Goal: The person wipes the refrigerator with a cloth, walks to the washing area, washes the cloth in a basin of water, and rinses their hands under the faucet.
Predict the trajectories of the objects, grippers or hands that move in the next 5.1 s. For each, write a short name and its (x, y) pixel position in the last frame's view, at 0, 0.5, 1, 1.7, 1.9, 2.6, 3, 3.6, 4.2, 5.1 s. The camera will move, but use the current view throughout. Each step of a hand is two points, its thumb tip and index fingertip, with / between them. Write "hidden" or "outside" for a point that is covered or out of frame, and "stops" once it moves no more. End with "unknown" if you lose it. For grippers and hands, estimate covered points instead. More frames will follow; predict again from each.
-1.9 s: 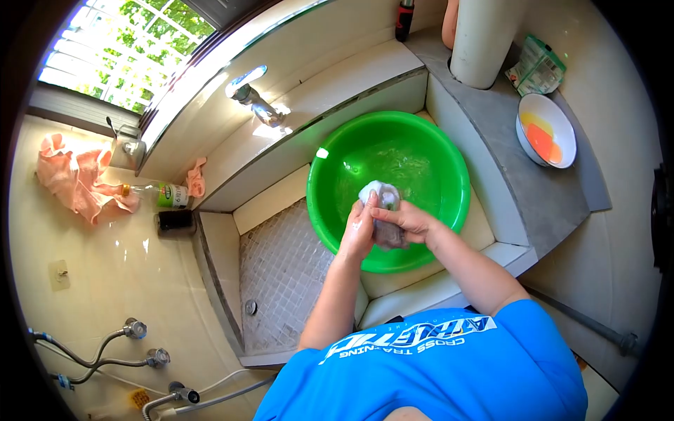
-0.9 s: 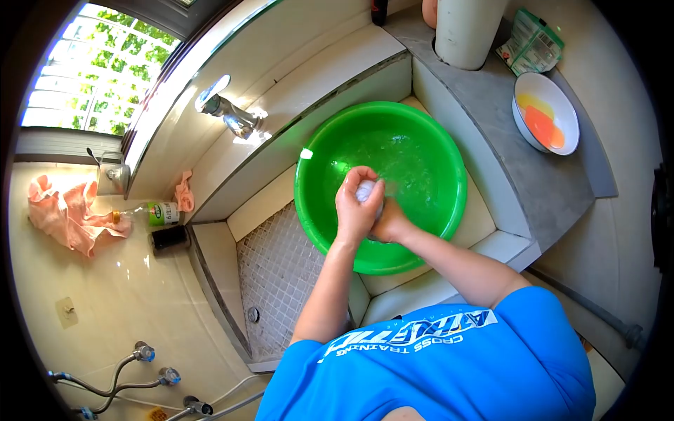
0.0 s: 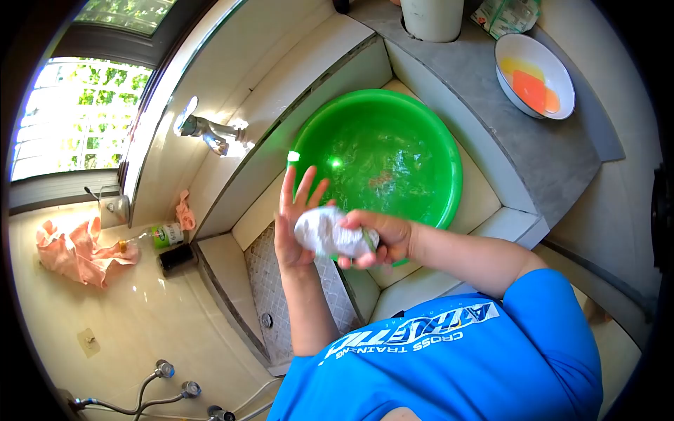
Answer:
white cloth with green trim: (333, 234) (337, 229) (349, 212) (332, 230) (330, 260) (330, 251) (337, 242) (328, 230) (327, 242) (332, 273)
left hand: (278, 217)/(296, 169) (354, 214)/(349, 208) (341, 181)/(334, 181) (278, 219)/(298, 180) (283, 289)/(299, 227) (334, 236)/(334, 224) (331, 216)/(323, 214) (278, 214)/(309, 195) (428, 195)/(425, 167) (271, 225)/(287, 214)
right hand: (342, 219)/(335, 251) (345, 261)/(350, 253) (355, 225)/(357, 201) (337, 210)/(333, 242) (347, 231)/(330, 269) (341, 278)/(346, 269) (334, 247)/(334, 233) (342, 225)/(346, 210) (344, 230)/(341, 214) (343, 263)/(334, 252)

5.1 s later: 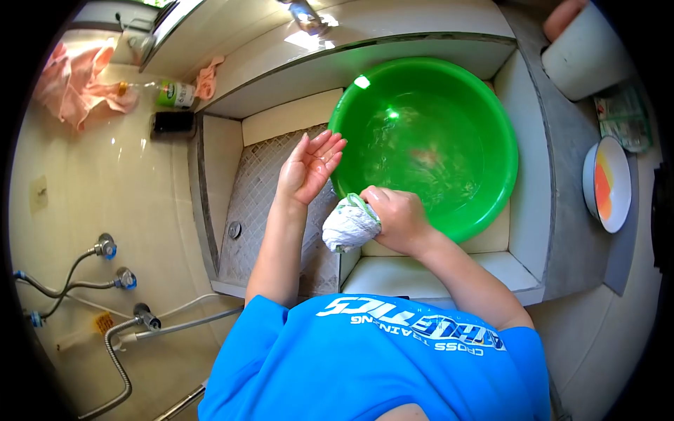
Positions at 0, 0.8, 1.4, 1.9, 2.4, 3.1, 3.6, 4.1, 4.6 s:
white cloth with green trim: (351, 223) (355, 216) (358, 212) (359, 213) (371, 236) (383, 252) stops
left hand: (304, 135)/(327, 134) (278, 125)/(299, 122) outside outside outside (376, 79)/(373, 81) (350, 108)/(364, 97) (375, 93)/(378, 76) (314, 45)/(317, 43)
right hand: (366, 219)/(366, 203) (370, 214)/(371, 199) (372, 212)/(375, 195) (375, 216)/(376, 198) (392, 239)/(392, 225) (407, 253)/(409, 246) stops

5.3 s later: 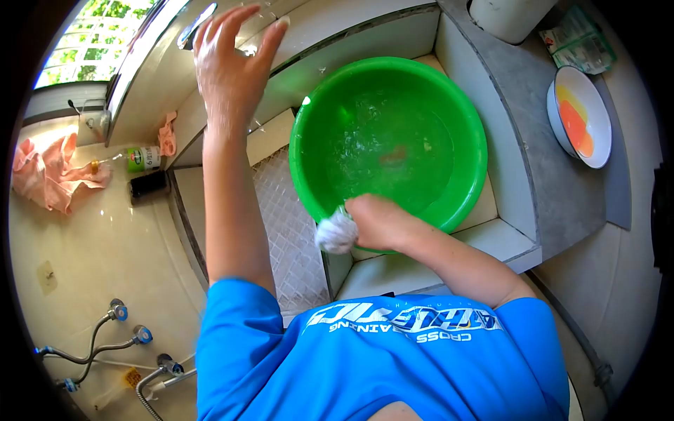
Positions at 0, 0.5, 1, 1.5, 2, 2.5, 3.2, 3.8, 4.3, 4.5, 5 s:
white cloth with green trim: (337, 232) (322, 231) (332, 207) (330, 217) (317, 218) (317, 216) (319, 211) (323, 215) (321, 218) (319, 220) (317, 240)
left hand: (280, 28)/(258, 9) (271, 274)/(331, 208) (342, 181)/(338, 170) (321, 193)/(313, 184) (296, 105)/(285, 103) (290, 104)/(287, 107) (203, 131)/(206, 133) (279, 193)/(259, 180) (275, 227)/(241, 207) (257, 222)/(224, 214) (343, 142)/(348, 145)
right hand: (357, 237)/(356, 221) (346, 227)/(327, 246) (327, 232)/(322, 204) (333, 214)/(335, 202) (328, 217)/(340, 201) (327, 215)/(338, 200) (328, 214)/(338, 195) (333, 217)/(338, 200) (333, 219)/(337, 204) (329, 222)/(335, 204) (316, 238)/(318, 221)

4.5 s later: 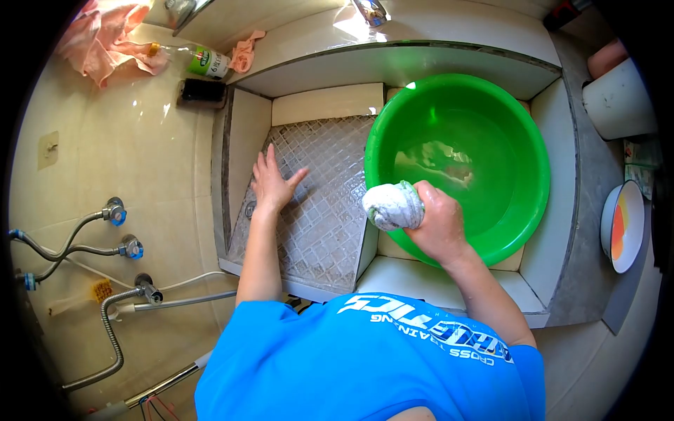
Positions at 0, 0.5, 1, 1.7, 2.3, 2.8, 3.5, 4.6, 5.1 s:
white cloth with green trim: (393, 206) (394, 227) (383, 231) (390, 233) (417, 176) (422, 175) stops
left hand: (306, 177)/(274, 154) (423, 140)/(423, 144) (304, 124)/(312, 132) (401, 151)/(418, 152) (329, 100)/(344, 93) (279, 125)/(271, 127) (336, 107)/(344, 77) (373, 87)/(384, 88) (395, 101)/(393, 101)
right hand: (402, 213)/(415, 198) (392, 224)/(406, 209) (386, 230)/(395, 213) (389, 229)/(401, 212) (402, 193)/(420, 169) (409, 191)/(425, 170) (410, 193)/(428, 173) stops

